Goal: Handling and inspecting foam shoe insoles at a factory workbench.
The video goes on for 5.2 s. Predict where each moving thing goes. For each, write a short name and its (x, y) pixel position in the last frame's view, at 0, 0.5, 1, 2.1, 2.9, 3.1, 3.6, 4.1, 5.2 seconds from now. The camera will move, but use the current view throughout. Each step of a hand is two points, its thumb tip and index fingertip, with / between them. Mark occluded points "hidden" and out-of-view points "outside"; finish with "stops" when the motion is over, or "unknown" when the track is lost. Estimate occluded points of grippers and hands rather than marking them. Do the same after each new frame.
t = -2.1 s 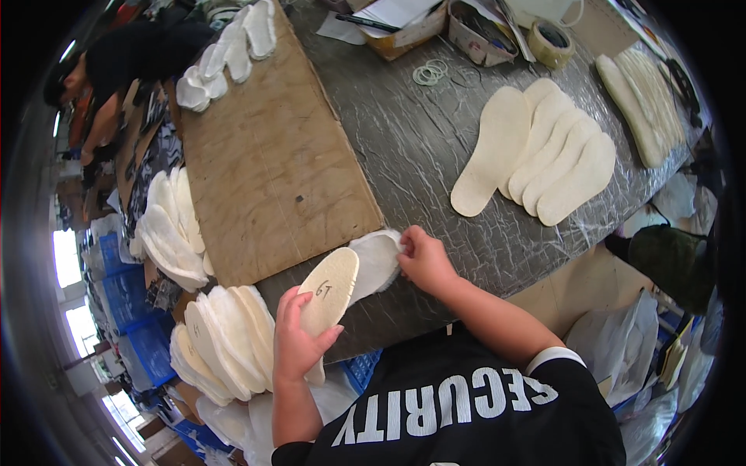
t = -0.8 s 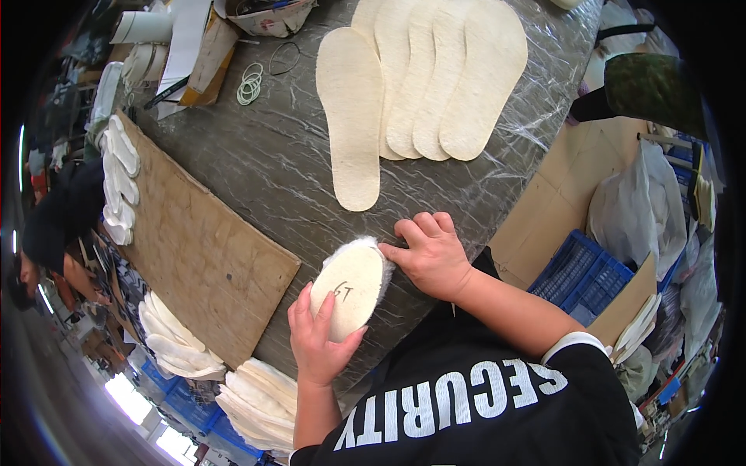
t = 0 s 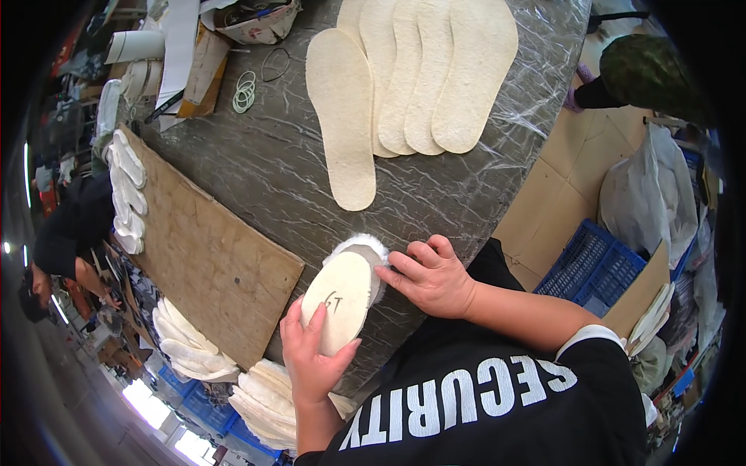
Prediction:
cream foam insole marked 6T: (335, 305) (340, 299) (341, 293) (341, 285) (346, 282) (345, 282) (355, 290) (366, 315) (371, 325)
white fleece insole liner: (373, 268) (377, 269) (378, 274) (379, 273) (384, 268) (384, 268) (372, 248) (347, 299) (353, 294)
left hand: (353, 345)/(322, 309) (356, 333)/(332, 299) (357, 328)/(333, 294) (358, 322)/(334, 285) (361, 321)/(338, 283) (363, 320)/(339, 281) (373, 322)/(347, 286) (375, 337)/(373, 318) (374, 337)/(383, 327)
right hand: (403, 284)/(384, 270) (402, 279)/(388, 261) (401, 280)/(390, 263) (403, 284)/(391, 268) (399, 302)/(385, 290) (399, 302)/(386, 290) (416, 280)/(411, 263) (387, 264)/(377, 260) (381, 292)/(392, 286)

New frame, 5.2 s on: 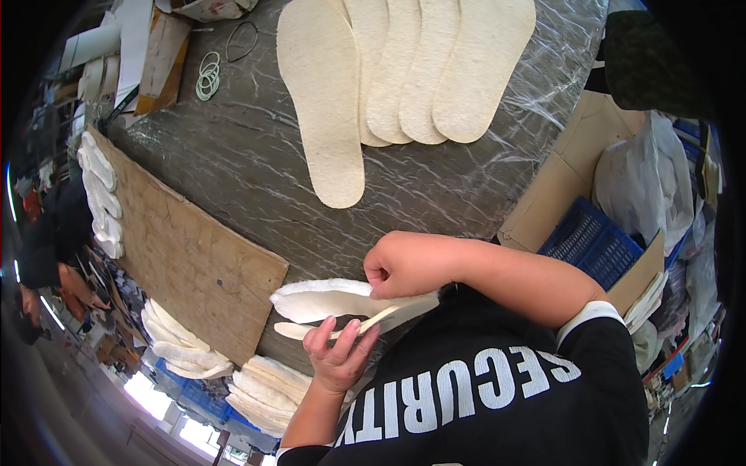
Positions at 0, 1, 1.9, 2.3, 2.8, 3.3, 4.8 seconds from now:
cream foam insole marked 6T: (364, 325) (365, 330) (376, 307) (382, 306) (404, 303) (429, 297) (435, 281)
white fleece insole liner: (344, 298) (362, 287) (363, 278) (367, 277) (387, 268) (423, 261) (426, 250)
left hand: (368, 337)/(377, 328) (369, 338)/(372, 339) (378, 329)/(369, 312) (380, 327)/(377, 311) (409, 338)/(398, 295) (411, 305)/(407, 295) (423, 276)/(417, 264)
right hand: (374, 296)/(385, 287) (402, 287)/(417, 286) (404, 267)/(411, 274) (412, 261)/(417, 276) (442, 306)/(430, 257) (468, 294)/(467, 244) (475, 291)/(485, 249)

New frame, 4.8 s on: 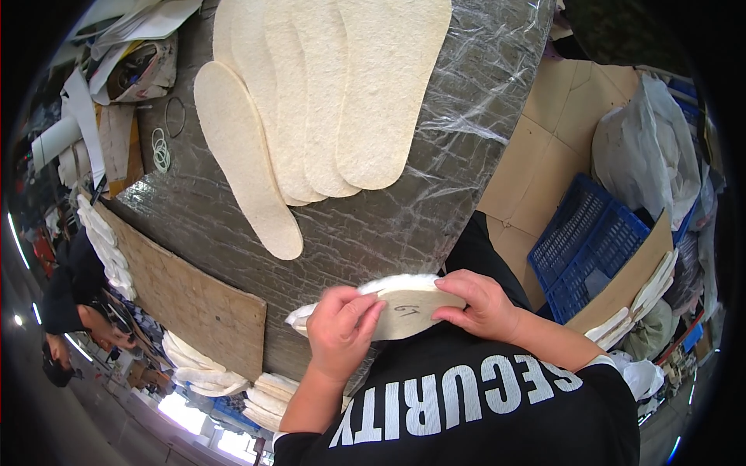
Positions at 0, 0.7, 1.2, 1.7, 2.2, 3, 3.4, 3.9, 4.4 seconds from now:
cream foam insole marked 6T: (387, 315) (373, 314) (352, 301) (300, 338) (314, 334) (312, 344) stops
white fleece insole liner: (375, 287) (357, 278) (323, 286) (283, 340) (280, 343) (269, 365) (266, 374) stops
left hand: (378, 308)/(369, 300) (355, 304)/(344, 297) (306, 342)/(302, 329) (285, 316)/(293, 305) (295, 315)/(302, 309) (288, 324)/(300, 322) (282, 339)/(297, 334) stops
right hand: (433, 319)/(434, 282) (419, 333)/(410, 305) (385, 325)/(322, 299) (322, 346)/(250, 322) (342, 349)/(276, 320) (341, 352)/(273, 337) stops

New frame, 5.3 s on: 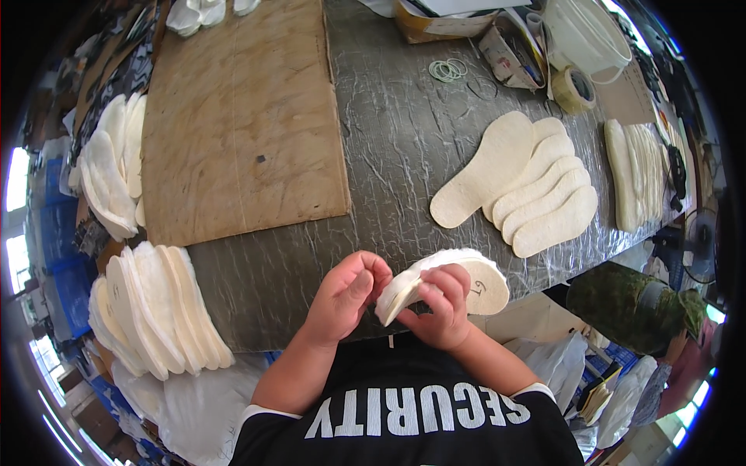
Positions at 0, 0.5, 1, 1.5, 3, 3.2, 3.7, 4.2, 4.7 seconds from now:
cream foam insole marked 6T: (449, 282) (450, 284) (450, 283) (449, 282) (441, 274) (410, 298) (404, 326) (406, 317) (403, 319)
white fleece insole liner: (422, 268) (433, 268) (438, 266) (435, 267) (422, 264) (403, 281) (421, 377) stops
left hand: (367, 274)/(385, 275) (371, 297)/(367, 302) (364, 285)/(367, 292) (379, 287)/(370, 296) (376, 293)/(370, 302) (357, 282)/(359, 273) (381, 314)/(377, 304) (395, 320)/(362, 311) (381, 302)/(369, 311)
right hand: (398, 305)/(412, 283) (387, 321)/(385, 309) (387, 324)/(384, 310) (388, 325)/(382, 315) (383, 331)/(379, 313) (387, 339)/(404, 266) (410, 345)/(371, 282) (411, 347)/(379, 281) (398, 347)/(391, 275)

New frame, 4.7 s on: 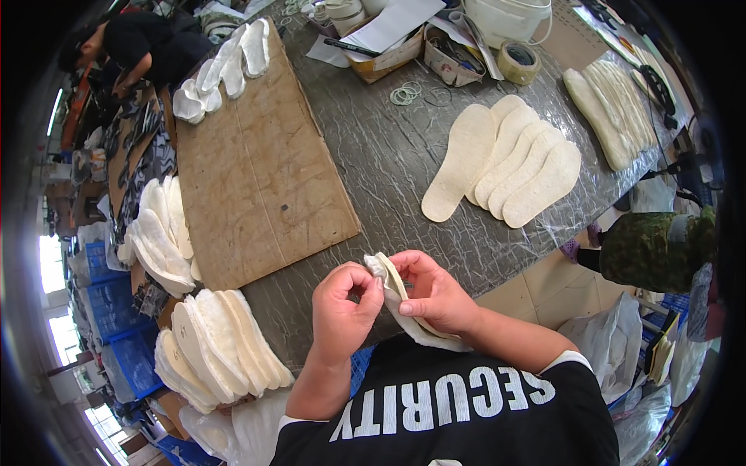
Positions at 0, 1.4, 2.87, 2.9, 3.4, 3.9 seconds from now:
cream foam insole marked 6T: (400, 291) (402, 324) (386, 275) (379, 276) (381, 277) (387, 292)
white fleece insole liner: (396, 310) (399, 338) (395, 295) (393, 294) (388, 295) (389, 306)
left hand: (379, 281)/(372, 289) (377, 319)/(379, 298) (342, 303)/(340, 295) (346, 304)/(342, 295) (359, 298)/(356, 282) (375, 315)/(376, 298)
right hand: (397, 312)/(386, 262) (398, 329)/(368, 304) (407, 304)/(387, 275) (404, 301)/(388, 275) (396, 294)/(396, 282) (398, 309)/(397, 292)

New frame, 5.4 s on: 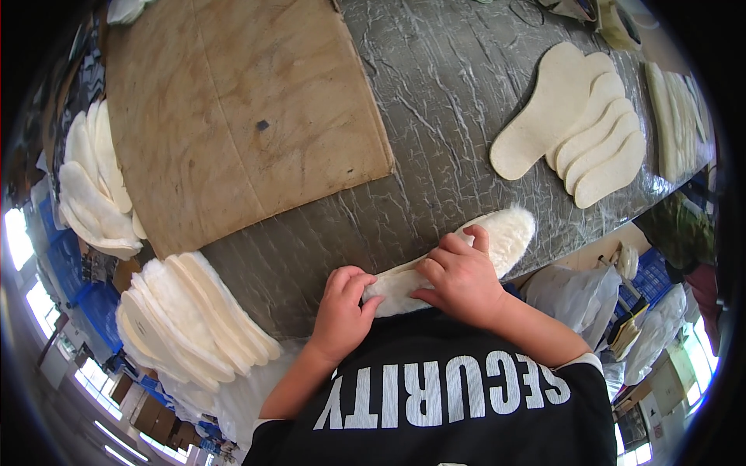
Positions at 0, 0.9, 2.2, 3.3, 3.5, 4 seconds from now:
cream foam insole marked 6T: (410, 266) (401, 268) (414, 263) (454, 288) (475, 306) (499, 334)
white fleece insole liner: (417, 283) (409, 288) (420, 282) (457, 309) (476, 326) (499, 350)
left hand: (377, 300)/(370, 281) (377, 295)/(371, 287) (380, 298)/(390, 282) (439, 327)/(442, 314) (461, 341)/(466, 330) (474, 353)/(485, 358)
right hand: (421, 295)/(423, 272) (410, 281)/(418, 273) (429, 273)/(436, 264) (495, 308)/(495, 285) (502, 324)/(503, 299) (518, 353)/(483, 325)

